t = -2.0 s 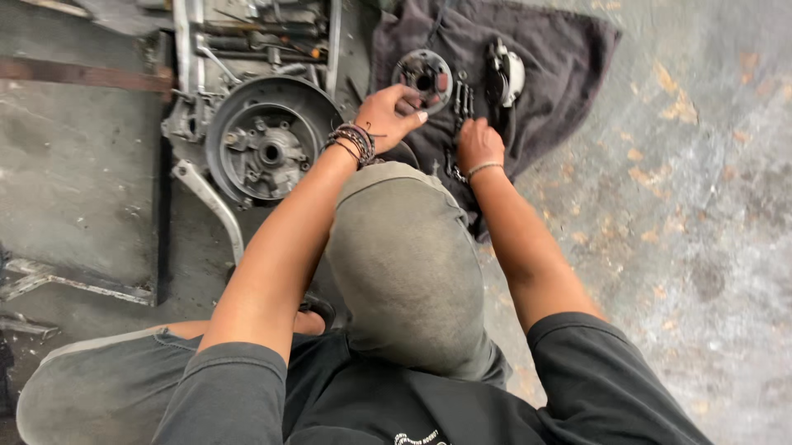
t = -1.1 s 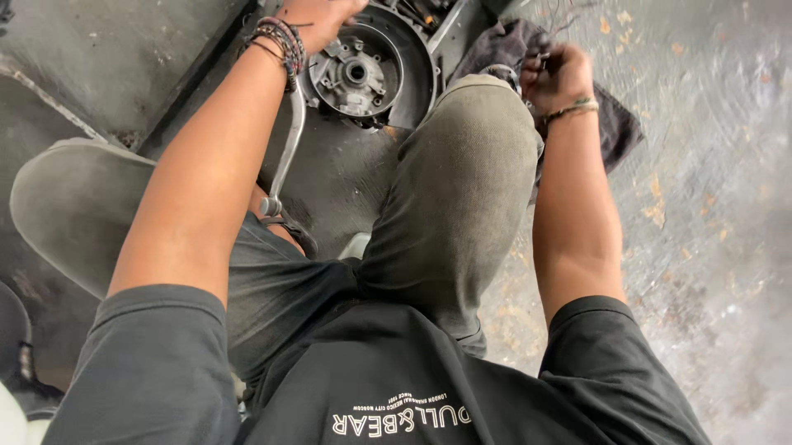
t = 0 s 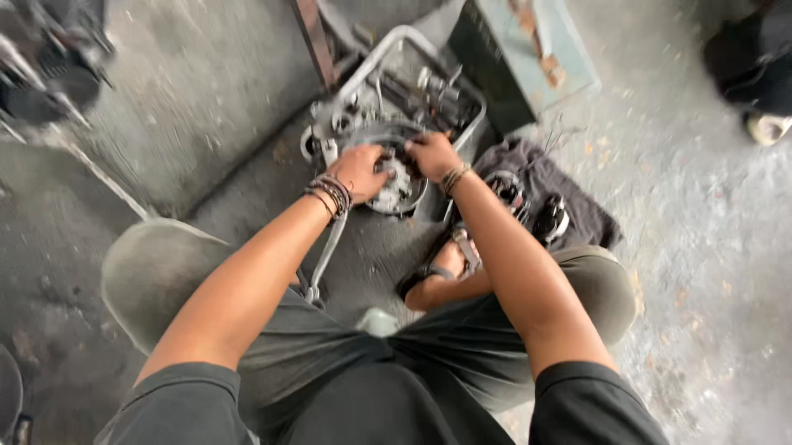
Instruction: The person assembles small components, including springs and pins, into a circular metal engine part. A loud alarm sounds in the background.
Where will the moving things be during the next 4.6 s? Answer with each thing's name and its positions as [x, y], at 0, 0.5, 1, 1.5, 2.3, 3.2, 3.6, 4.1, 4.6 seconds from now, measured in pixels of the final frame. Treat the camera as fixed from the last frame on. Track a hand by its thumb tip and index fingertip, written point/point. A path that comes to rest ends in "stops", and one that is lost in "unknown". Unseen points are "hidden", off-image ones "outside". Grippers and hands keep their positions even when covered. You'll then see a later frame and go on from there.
small metal springs and pins: [410, 146] [410, 170] [409, 170] [411, 175] hidden hidden hidden hidden hidden
left hand: [392, 175]/[385, 170] [377, 188]/[370, 175] [378, 199]/[368, 187] [376, 207]/[364, 192] stops
right hand: [405, 147]/[402, 147] [411, 173]/[404, 168] [406, 176]/[400, 169] [410, 186]/[407, 185] [403, 196]/[405, 192] [406, 190]/[409, 190] stops

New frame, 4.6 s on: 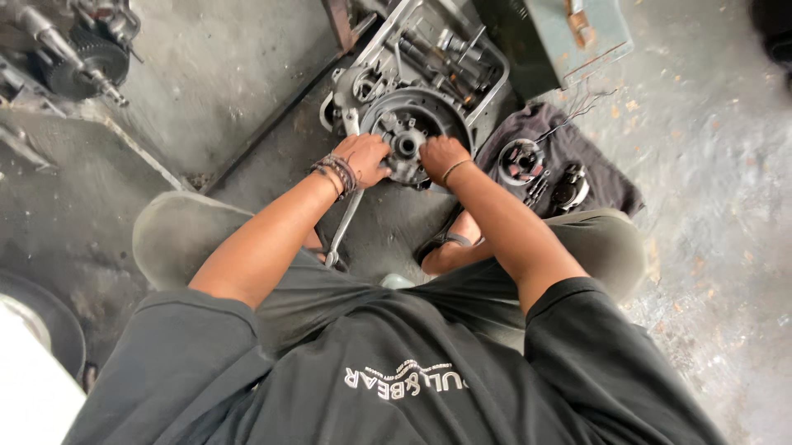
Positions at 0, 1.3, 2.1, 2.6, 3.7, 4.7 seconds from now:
right hand: [422, 157]/[427, 158] [426, 155]/[429, 155] [425, 157]/[429, 158] [428, 160]/[433, 163] [429, 166]/[447, 163] [426, 167]/[427, 161]

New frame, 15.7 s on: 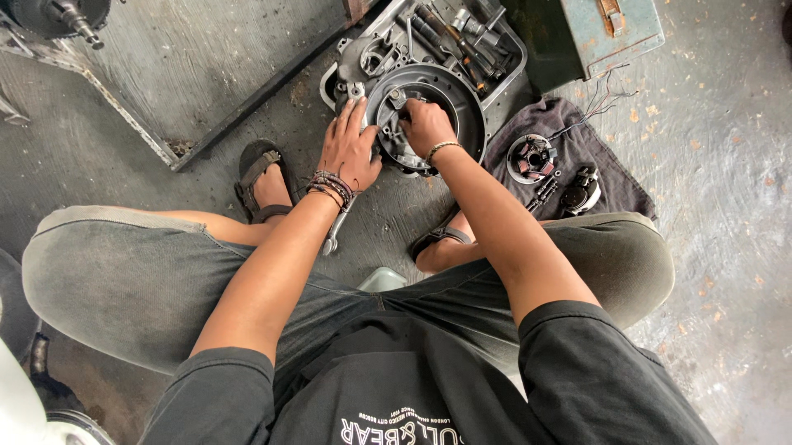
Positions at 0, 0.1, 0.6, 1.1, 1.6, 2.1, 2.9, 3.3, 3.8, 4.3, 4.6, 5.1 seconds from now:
right hand: [404, 126]/[405, 119] [398, 127]/[398, 121] [397, 135]/[396, 127] [395, 136]/[397, 132] [391, 142]/[394, 133] [391, 137]/[396, 134] stops

